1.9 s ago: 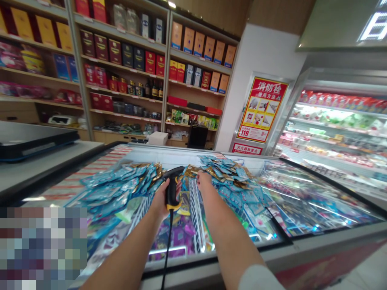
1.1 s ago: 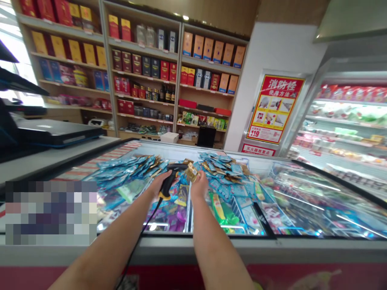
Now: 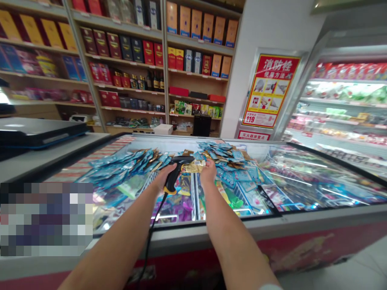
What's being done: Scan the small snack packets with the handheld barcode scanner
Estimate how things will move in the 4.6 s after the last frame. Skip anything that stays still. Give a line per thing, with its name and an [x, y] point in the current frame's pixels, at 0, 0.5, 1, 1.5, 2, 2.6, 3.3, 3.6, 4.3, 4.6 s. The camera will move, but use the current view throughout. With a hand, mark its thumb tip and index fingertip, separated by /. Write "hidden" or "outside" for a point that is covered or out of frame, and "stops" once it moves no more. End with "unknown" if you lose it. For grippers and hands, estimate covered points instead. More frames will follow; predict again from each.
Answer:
black and yellow barcode scanner: [175, 172] [174, 174] [173, 173] [174, 174] [174, 174] [174, 178] [172, 197] [169, 196] [166, 194] [162, 193]
gold snack packet: [193, 167] [196, 166] [196, 166] [196, 165] [195, 165] [197, 166] [193, 166] [193, 166] [182, 172] [178, 173]
left hand: [177, 165]/[181, 167] [177, 165]/[182, 170] [175, 165]/[180, 169] [178, 166]/[179, 169] [179, 167]/[180, 169] [178, 170]/[179, 173] [179, 191]/[177, 189] [176, 190]/[174, 189] [169, 185]/[170, 188] [162, 185]/[164, 187]
right hand: [204, 168]/[206, 159] [205, 166]/[205, 161] [206, 167]/[206, 161] [206, 167]/[206, 162] [205, 166]/[205, 162] [206, 166]/[207, 161] [205, 168]/[205, 162] [205, 166]/[206, 161] [186, 170]/[186, 167] [180, 160]/[178, 164]

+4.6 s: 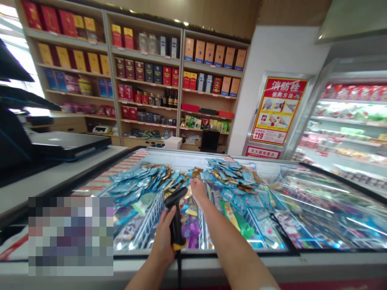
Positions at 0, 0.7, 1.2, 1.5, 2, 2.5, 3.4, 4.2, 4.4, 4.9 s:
black and yellow barcode scanner: [175, 215] [176, 215] [185, 194] [182, 186] [184, 193] stops
gold snack packet: hidden hidden hidden hidden [210, 193] [213, 182] [200, 190] [208, 182] [204, 183] hidden
left hand: [177, 207]/[177, 207] [178, 208]/[177, 206] [187, 187]/[190, 189] [183, 180]/[186, 182] [186, 186]/[188, 187] [185, 185]/[188, 187] [186, 186]/[189, 189] [185, 186]/[188, 190] [185, 186]/[188, 189] [183, 186]/[188, 186]
right hand: [192, 179]/[190, 182] [198, 186]/[196, 181] [207, 200]/[205, 195] [207, 199]/[204, 194] [218, 188]/[216, 189] [215, 190]/[218, 183] [204, 193]/[205, 187] [214, 186]/[213, 180] [208, 187]/[208, 183] [213, 188]/[214, 183]

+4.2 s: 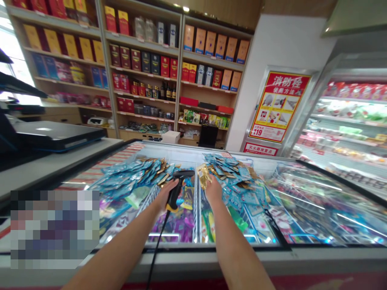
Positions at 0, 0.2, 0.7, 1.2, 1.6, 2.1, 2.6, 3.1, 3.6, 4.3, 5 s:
black and yellow barcode scanner: [176, 188] [177, 187] [176, 187] [171, 183] [179, 183] [171, 182] [173, 185] [174, 185] [177, 186] [177, 189] [177, 189]
blue snack packet: hidden hidden [208, 179] [212, 182] [211, 176] [209, 173] [210, 173] [192, 181] hidden hidden hidden
blue snack packet: hidden hidden hidden hidden hidden hidden hidden hidden [217, 202] [208, 187] [210, 176]
left hand: [179, 180]/[182, 184] [179, 180]/[182, 183] [177, 180]/[182, 181] [172, 178]/[178, 178] [178, 177]/[184, 177] [173, 176]/[178, 176] [176, 178]/[180, 179] [176, 178]/[181, 178] [179, 179]/[185, 178] [180, 179]/[184, 182] [181, 181]/[185, 183]
right hand: [209, 181]/[208, 175] [203, 181]/[203, 178] [208, 182]/[209, 178] [214, 185]/[217, 178] [215, 175]/[218, 172] [214, 178]/[214, 174] [215, 178]/[215, 173] [203, 178]/[201, 178] [214, 198]/[216, 189] [213, 179]/[212, 182] [218, 177]/[217, 174]

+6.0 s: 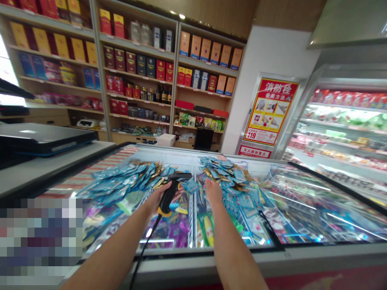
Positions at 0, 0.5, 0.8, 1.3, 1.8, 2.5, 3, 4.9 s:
black and yellow barcode scanner: [171, 192] [171, 191] [169, 189] [167, 188] [169, 193] [169, 193] [169, 192] [169, 180]
blue snack packet: hidden hidden [208, 185] [203, 200] [200, 193] [204, 181] [189, 192] hidden
left hand: [173, 183]/[180, 183] [173, 183]/[180, 182] [171, 182]/[179, 181] [168, 182]/[174, 181] [173, 183]/[176, 187] [174, 184]/[177, 188] [171, 183]/[176, 185] [175, 180]/[175, 176]
right hand: [209, 180]/[206, 183] [189, 192]/[187, 190] [205, 190]/[206, 184] [214, 191]/[214, 188] [200, 201]/[205, 192] [206, 186]/[207, 178] [211, 182]/[209, 181] [203, 190]/[209, 184]

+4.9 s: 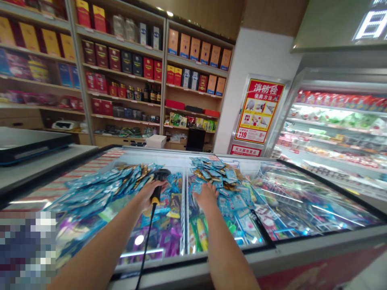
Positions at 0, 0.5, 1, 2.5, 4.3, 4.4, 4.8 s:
black and yellow barcode scanner: [158, 184] [164, 188] [161, 195] [164, 197] [156, 196] stops
blue snack packet: hidden hidden hidden hidden [198, 184] [197, 185] [189, 188]
left hand: [165, 184]/[164, 180] [166, 186]/[170, 186] [164, 190]/[167, 193] [165, 192]/[169, 193] [159, 190]/[162, 193] stops

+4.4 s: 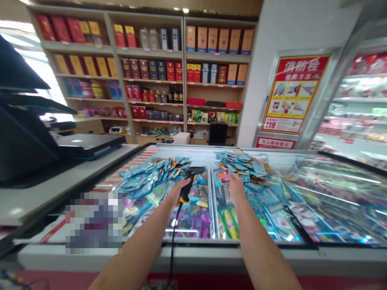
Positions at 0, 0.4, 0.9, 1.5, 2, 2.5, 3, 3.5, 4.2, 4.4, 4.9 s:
black and yellow barcode scanner: [188, 184] [188, 184] [190, 187] [189, 186] [194, 181] [190, 175] [188, 176] [193, 185] stops
blue snack packet: [223, 176] [215, 179] hidden hidden hidden hidden hidden hidden hidden hidden hidden
gold snack packet: hidden hidden hidden hidden [238, 172] [234, 175] [213, 180] [213, 182] stops
left hand: [190, 179]/[191, 183] [191, 180]/[192, 183] [195, 184]/[196, 185] [192, 181]/[194, 183] [194, 178]/[201, 176] [191, 173]/[196, 172] [189, 174]/[194, 173] [197, 180]/[197, 183] stops
right hand: [229, 171]/[225, 172] [221, 181]/[218, 181] [220, 185]/[219, 177] [215, 184]/[217, 176] [235, 173]/[239, 168] [237, 172]/[237, 173] [224, 181]/[220, 177] [225, 179]/[224, 174] [229, 176]/[234, 171] [228, 178]/[234, 170] [232, 173]/[233, 171]

